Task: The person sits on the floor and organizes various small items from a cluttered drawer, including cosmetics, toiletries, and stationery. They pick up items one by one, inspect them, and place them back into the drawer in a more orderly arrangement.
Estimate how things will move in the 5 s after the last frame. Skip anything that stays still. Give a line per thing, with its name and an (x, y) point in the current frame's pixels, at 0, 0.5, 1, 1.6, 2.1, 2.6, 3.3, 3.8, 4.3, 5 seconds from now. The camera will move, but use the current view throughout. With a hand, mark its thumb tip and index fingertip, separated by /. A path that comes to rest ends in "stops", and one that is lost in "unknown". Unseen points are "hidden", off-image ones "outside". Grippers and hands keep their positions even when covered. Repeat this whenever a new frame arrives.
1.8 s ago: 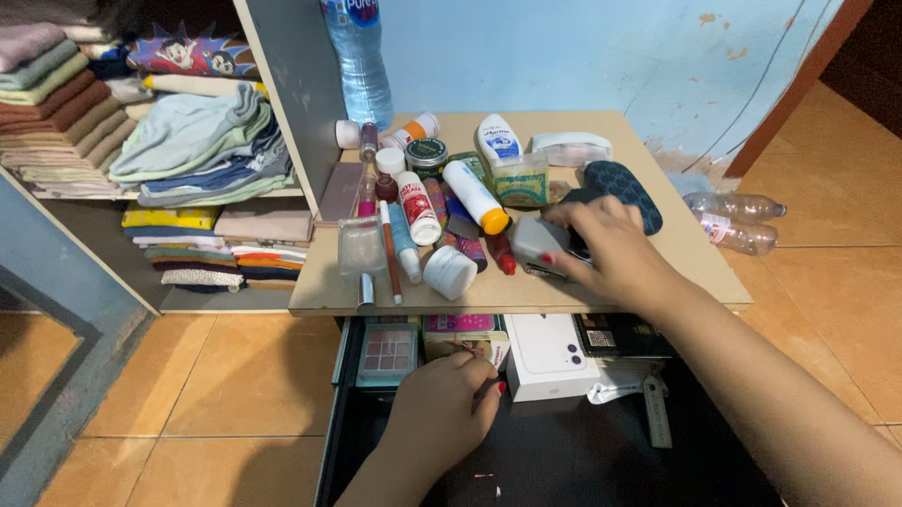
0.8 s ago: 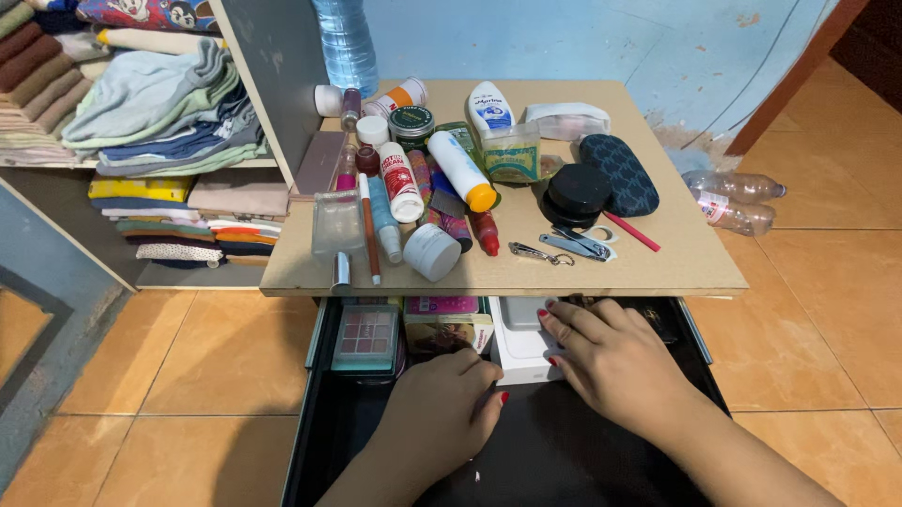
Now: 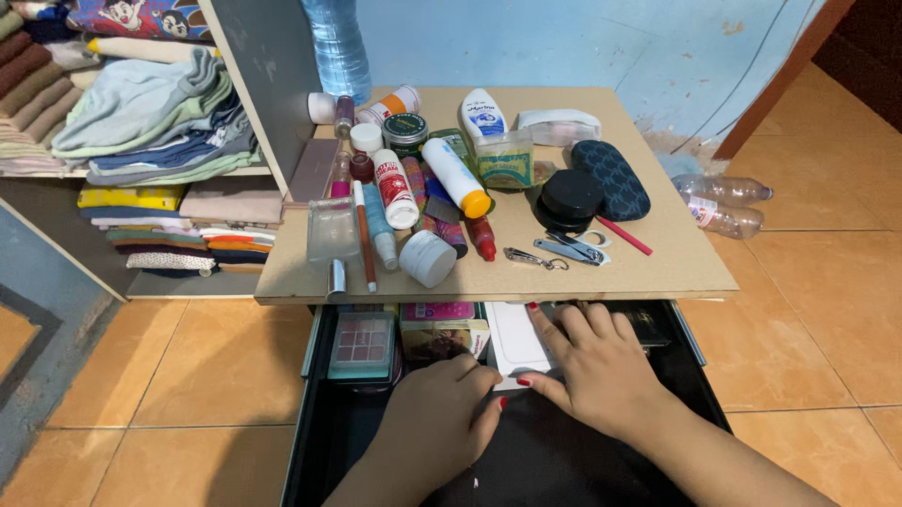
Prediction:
left hand: (498, 408)/(493, 382) (498, 407)/(499, 378) (501, 415)/(496, 399) (497, 422)/(498, 386) (496, 422)/(497, 385) (457, 371)/(460, 352) (319, 183)/(312, 168) (310, 179)/(289, 181) (307, 196)/(246, 179) (286, 181)/(253, 174)
right hand: (524, 381)/(534, 305) (520, 372)/(531, 302) (499, 384)/(507, 307) (489, 372)/(509, 300) (472, 359)/(501, 306) (570, 324)/(564, 317) (668, 285)/(656, 278) (639, 293)/(630, 286) (641, 287)/(634, 282) (620, 290)/(611, 281)

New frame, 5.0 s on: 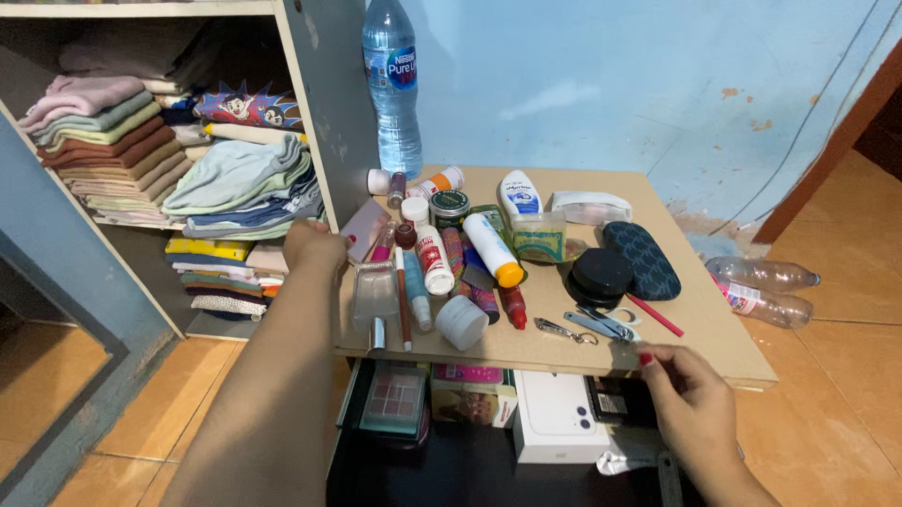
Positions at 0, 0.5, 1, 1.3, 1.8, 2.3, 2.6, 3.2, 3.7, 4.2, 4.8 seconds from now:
flat mauve makeup palette: (364, 230) (351, 214) (538, 395) (571, 448) (558, 428) (549, 414) (555, 416) (558, 417) (550, 414) (543, 417) (627, 495)
left hand: (351, 242)/(325, 236) (330, 226)/(307, 218) (541, 465)/(526, 396) (577, 505)/(530, 417) (571, 496)/(527, 419) (540, 468)/(523, 421) (548, 464)/(528, 426) (566, 484)/(541, 433) (513, 443)/(499, 408) (431, 377)/(434, 362) outside
right hand: (649, 363)/(641, 353) (654, 368)/(651, 353) (643, 391)/(635, 357) (591, 491)/(561, 431) (582, 505)/(553, 407) (565, 469)/(557, 428) (569, 473)/(557, 421) (569, 484)/(563, 406) (533, 469)/(556, 400) (531, 468)/(546, 398) outside

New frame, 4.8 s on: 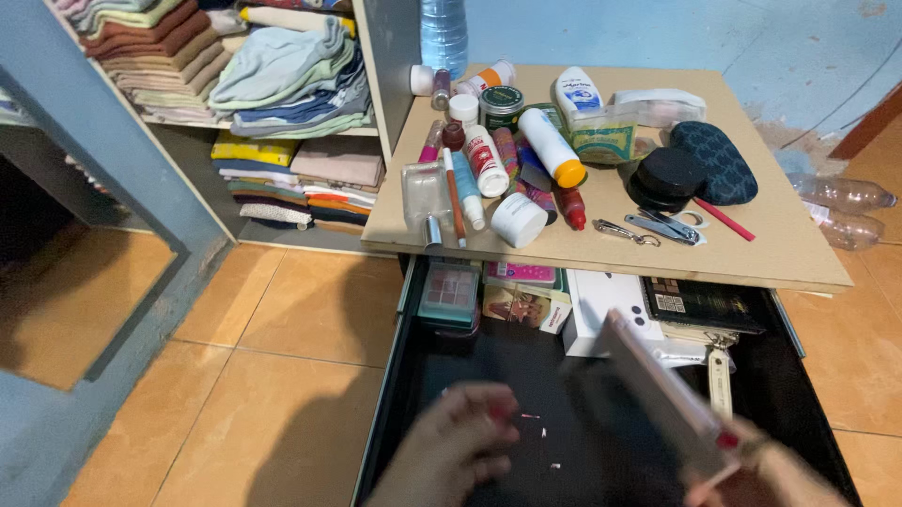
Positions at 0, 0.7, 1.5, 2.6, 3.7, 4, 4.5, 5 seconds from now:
flat mauve makeup palette: (668, 392) (426, 394) (402, 372) (396, 392) (389, 380) stops
left hand: (490, 417)/(500, 395) (424, 392)/(430, 354) (412, 390)/(384, 338) (403, 393)/(392, 338) (404, 196)/(388, 170) (383, 240)/(364, 211) (393, 250)/(382, 217) (389, 218)/(383, 196)
right hand: (700, 437)/(675, 408) (441, 443)/(421, 448) (391, 433)/(404, 402) (408, 423)/(390, 399) (550, 255)/(544, 227) (477, 239)/(466, 214) (419, 256)/(389, 226) (416, 248)/(399, 211)

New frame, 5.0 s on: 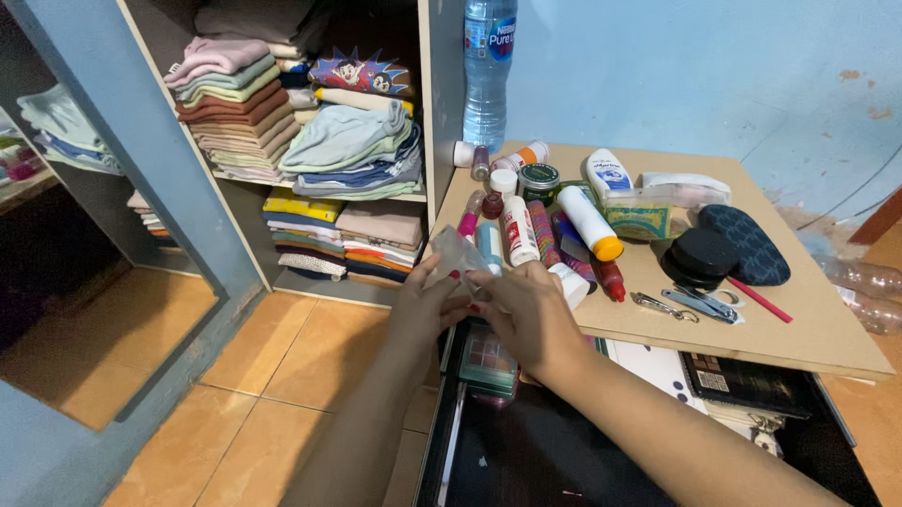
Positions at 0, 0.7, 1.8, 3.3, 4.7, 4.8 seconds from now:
flat mauve makeup palette: (451, 444) (451, 444) (457, 449) (470, 441) stops
clear perfume bottle with silver cap: (461, 262) (499, 301) (485, 444) (474, 432) stops
left hand: (452, 279)/(442, 257) (443, 277)/(453, 276) (468, 432)/(455, 369) (482, 325)/(447, 277) (487, 279)/(474, 246) (476, 279)/(465, 249)
right hand: (483, 308)/(471, 275) (542, 352)/(541, 314) outside (632, 326)/(627, 310) (593, 265)/(591, 249) (566, 254)/(566, 242)

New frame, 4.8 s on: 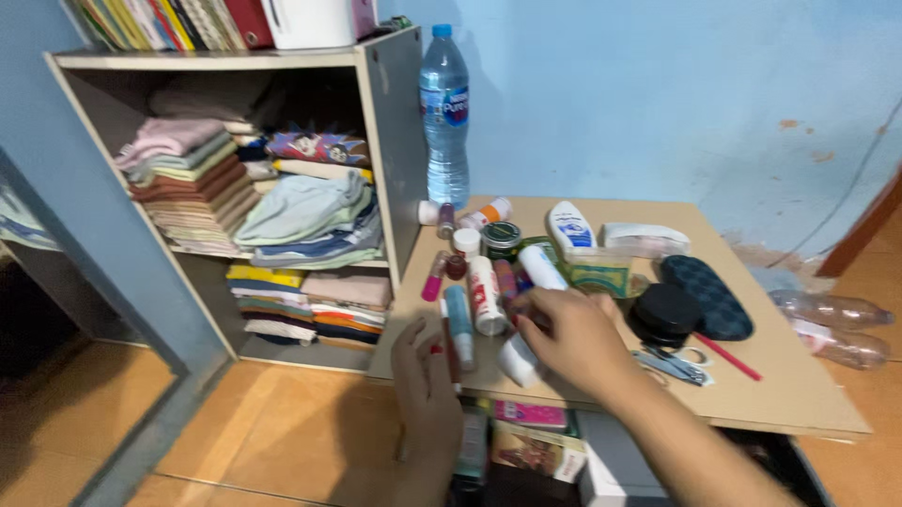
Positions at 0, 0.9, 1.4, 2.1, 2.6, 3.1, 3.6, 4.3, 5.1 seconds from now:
light blue tube with white cap: (458, 324) (442, 319) outside outside outside stops
multicolored patterned tube: (505, 279) (505, 279) (505, 279) (505, 279) (505, 279) (505, 279) (504, 278) (504, 277) (526, 272)
left hand: (436, 355)/(425, 324) (429, 351)/(421, 314) (386, 339)/(407, 317) (408, 342)/(416, 321) (426, 345)/(435, 322) (443, 361)/(445, 329) (421, 357)/(422, 325) (436, 362)/(442, 329) (440, 360)/(442, 331)
right hand: (526, 326)/(525, 312) (440, 293)/(444, 261) outside/(500, 464) outside/(484, 494) (512, 462)/(517, 455) (505, 305)/(513, 290) (487, 284)/(497, 282) (509, 301)/(522, 288) (531, 255)/(534, 262)

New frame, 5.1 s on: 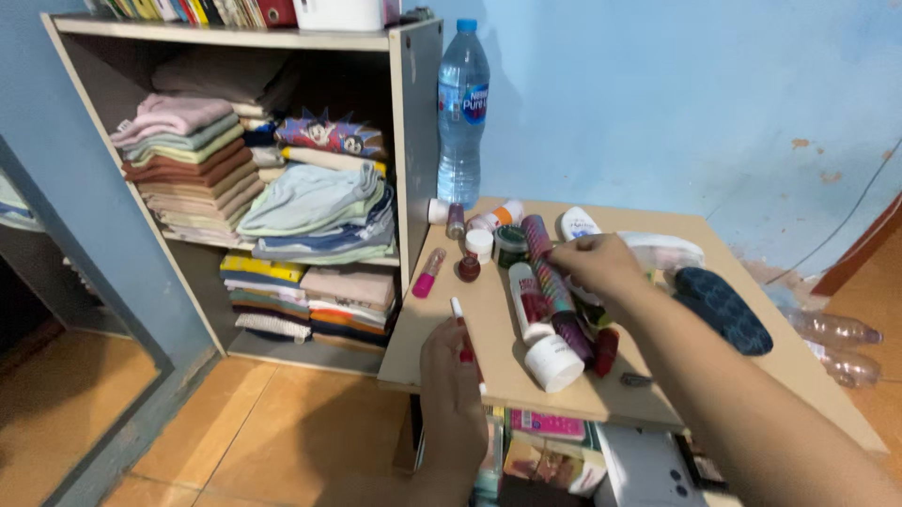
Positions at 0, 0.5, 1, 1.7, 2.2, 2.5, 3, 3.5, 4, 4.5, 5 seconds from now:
multicolored patterned tube: (548, 270) outside outside outside outside outside outside (526, 503) stops
purple and pink patterned tube: (572, 334) (572, 334) (572, 334) (572, 334) (572, 334) (572, 334) (572, 334) (572, 334) (562, 301) (573, 305) (582, 296)
left hand: (467, 359)/(468, 329) (464, 353)/(465, 327) (472, 352)/(468, 327) (470, 351)/(468, 328) (468, 349)/(468, 325) (466, 349)/(466, 325) (467, 354)/(470, 325) (471, 353)/(474, 332) (472, 360)/(473, 329) (498, 361)/(484, 330) (553, 398)/(535, 350)
right hand: (554, 252)/(556, 260) outside outside outside/(528, 506) outside outside outside (618, 349)/(617, 336) (590, 368)/(561, 332) (582, 354)/(568, 317) (591, 321)/(589, 289)

